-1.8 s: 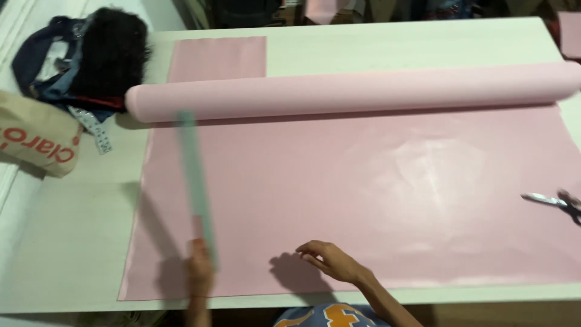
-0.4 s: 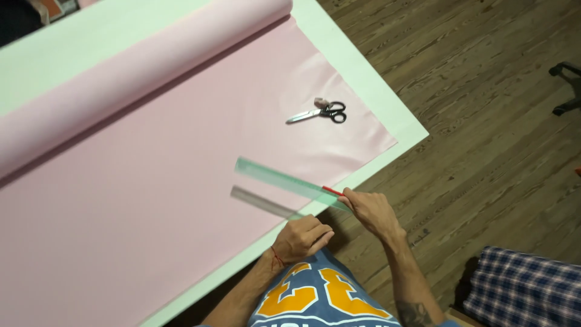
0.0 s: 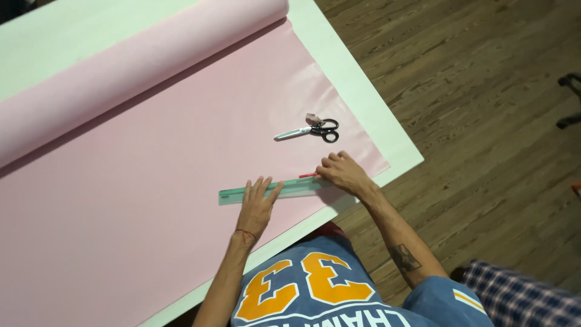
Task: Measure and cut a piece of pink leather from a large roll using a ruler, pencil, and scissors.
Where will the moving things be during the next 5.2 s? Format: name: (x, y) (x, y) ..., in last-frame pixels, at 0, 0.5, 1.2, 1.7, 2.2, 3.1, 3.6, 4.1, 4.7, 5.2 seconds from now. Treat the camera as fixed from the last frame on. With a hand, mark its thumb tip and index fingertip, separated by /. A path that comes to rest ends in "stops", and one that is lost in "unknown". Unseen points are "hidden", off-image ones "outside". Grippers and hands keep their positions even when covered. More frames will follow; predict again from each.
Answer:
green transparent ruler: (275, 190) (279, 172) (272, 185) (264, 193) (230, 207) (283, 127) (295, 111) stops
red pencil: (317, 174) (367, 140) (343, 138) (333, 145) (315, 158) (365, 104) (351, 140) (348, 139) (365, 120) (335, 68)
black-handled scissors: (310, 131) (310, 131) (310, 131) (310, 131) (310, 131) (340, 104) (331, 83) stops
left hand: (275, 200)/(283, 183) (272, 188)/(278, 172) (262, 214)/(241, 206) (255, 223)/(236, 216) (226, 216)/(197, 219) (299, 142)/(267, 110) (305, 115)/(272, 80) (302, 116)/(271, 83) (302, 113)/(269, 80) (302, 116)/(275, 84)
right hand: (319, 174)/(325, 171) (357, 151)/(362, 145) (328, 160)/(333, 146) (320, 165)/(322, 151) (306, 175)/(308, 162) (344, 125)/(355, 111) (334, 163)/(341, 138) (331, 161)/(338, 139) (368, 124)/(362, 135) (338, 71)/(330, 84)

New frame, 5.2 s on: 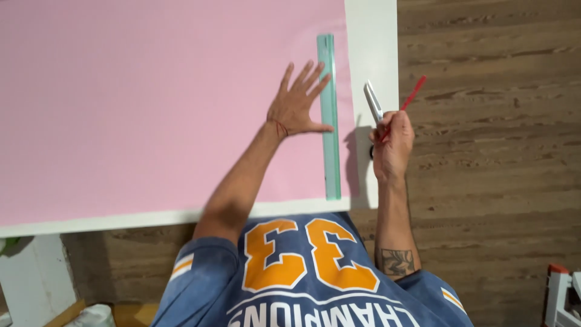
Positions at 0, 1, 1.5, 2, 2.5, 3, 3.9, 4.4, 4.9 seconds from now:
green transparent ruler: (330, 117) (342, 119) (343, 116) (342, 115) (337, 128) (260, 140) (216, 133) (219, 134) (223, 145)
red pencil: (404, 107) (366, 81) (365, 81) (368, 80) (379, 90) (327, 222) (255, 221) (254, 219) (266, 227)
left hand: (334, 131)/(330, 75) (345, 139)/(345, 88) (345, 134)/(345, 86) (346, 135)/(347, 86) (339, 145)/(340, 91) (266, 154)/(257, 95) (213, 147)/(209, 80) (216, 147)/(212, 82) (219, 157)/(218, 99)
right hand: (405, 112)/(387, 121) (354, 59)/(361, 67) (355, 60)/(361, 68) (357, 58)/(362, 67) (372, 70)/(379, 73) (299, 201)/(306, 194) (231, 214)/(249, 193) (231, 214)/(253, 194) (253, 208)/(257, 199)

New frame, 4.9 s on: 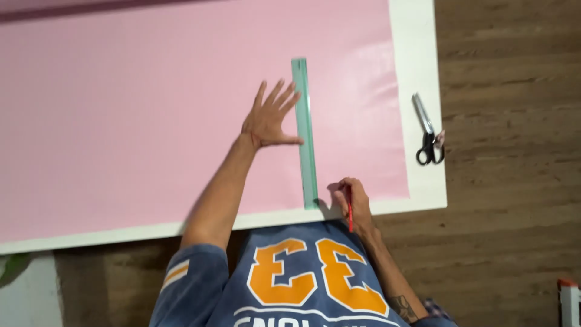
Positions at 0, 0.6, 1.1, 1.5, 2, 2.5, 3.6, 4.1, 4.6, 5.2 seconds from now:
green transparent ruler: (305, 134) (304, 139) (309, 127) (308, 124) (307, 124) (306, 123) (286, 154) (230, 149) (216, 143) (215, 135)
red pencil: (350, 207) (340, 102) (326, 86) (324, 86) (324, 86) (323, 85) (344, 223) (284, 230) (251, 225) (257, 223)
left hand: (304, 144)/(300, 93) (303, 146)/(301, 97) (307, 140)/(304, 90) (306, 142)/(305, 93) (304, 141)/(304, 92) (304, 141)/(303, 92) (285, 163)/(278, 110) (229, 155)/(224, 102) (212, 152)/(209, 100) (212, 153)/(209, 92)
right hand: (336, 190)/(338, 182) (328, 86)/(335, 87) (317, 70)/(322, 74) (316, 69)/(322, 75) (316, 68)/(321, 75) (316, 68)/(322, 76) (324, 200)/(327, 199) (260, 226)/(264, 202) (226, 221)/(236, 197) (232, 221)/(251, 198)

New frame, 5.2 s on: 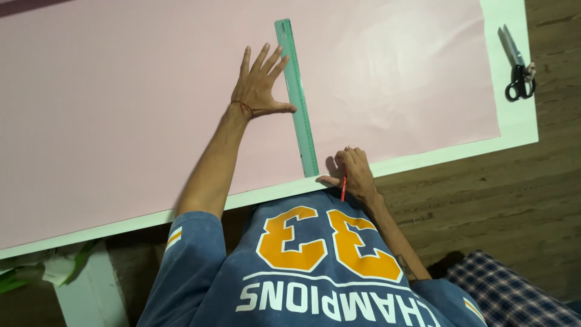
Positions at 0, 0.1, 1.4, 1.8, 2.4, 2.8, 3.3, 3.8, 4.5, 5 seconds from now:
green transparent ruler: (297, 98) (297, 98) (297, 115) (299, 118) (303, 111) (304, 108) (303, 108) (303, 107) (307, 111) (302, 123)
red pencil: (344, 182) (343, 182) (349, 179) (344, 94) (329, 64) (324, 66) (323, 65) (324, 63) (348, 55) (403, 113)
left hand: (298, 116)/(288, 55) (298, 118)/(288, 58) (297, 124)/(289, 70) (298, 126)/(292, 73) (301, 122)/(298, 71) stops
right hand: (317, 183)/(335, 159) (316, 183)/(334, 160) (337, 163)/(335, 152) (334, 75)/(338, 74) (320, 47)/(328, 53) (316, 48)/(323, 55) (315, 46)/(321, 54) (316, 45)/(322, 53) (337, 38)/(346, 41) outside

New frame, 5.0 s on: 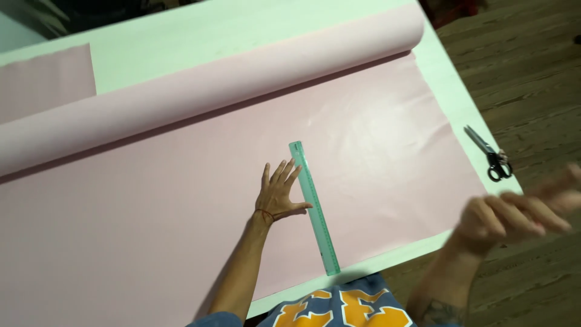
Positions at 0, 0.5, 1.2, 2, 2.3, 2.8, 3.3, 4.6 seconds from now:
green transparent ruler: (314, 208) (317, 214) (310, 218) (253, 237) (236, 241) (241, 249) (245, 250) (246, 257)
red pencil: (399, 185) (539, 281) (555, 285) (464, 288) (391, 288) (376, 300) (313, 309) (414, 292)
left hand: (313, 212)/(300, 166) (323, 229)/(302, 194) (330, 258)/(309, 226) (281, 288)/(259, 246) (261, 303)/(243, 256) (259, 281)/(240, 237) (262, 284)/(243, 238) (259, 293)/(241, 236)
right hand: (575, 186)/(567, 166) (579, 259)/(501, 225) (569, 259)/(538, 237) (476, 263)/(447, 257) (405, 267)/(371, 278) (349, 289)/(356, 295) (304, 322)/(312, 300) (407, 276)/(397, 276)

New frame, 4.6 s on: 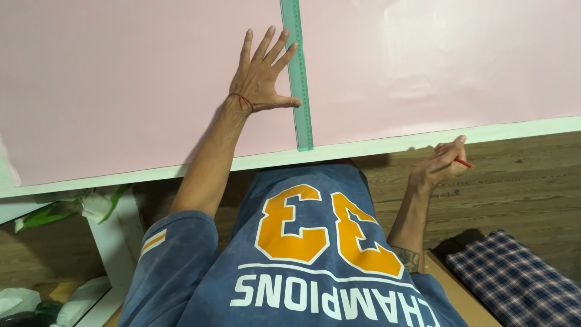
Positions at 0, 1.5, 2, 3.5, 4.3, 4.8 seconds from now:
green transparent ruler: (297, 69) (306, 58) (306, 54) (288, 64) (192, 86) (171, 74)
red pencil: (460, 161) (333, 8) (327, 4) (366, 126) (297, 168) (230, 155)
left hand: (303, 111)/(296, 45) (306, 109)/(306, 51) (308, 101)/(307, 46) (290, 108)/(287, 49) (207, 121)/(187, 66) (174, 109)/(166, 50)
right hand: (462, 144)/(446, 144) outside outside (357, 101)/(360, 96) (275, 153)/(274, 146) (208, 156)/(207, 127)

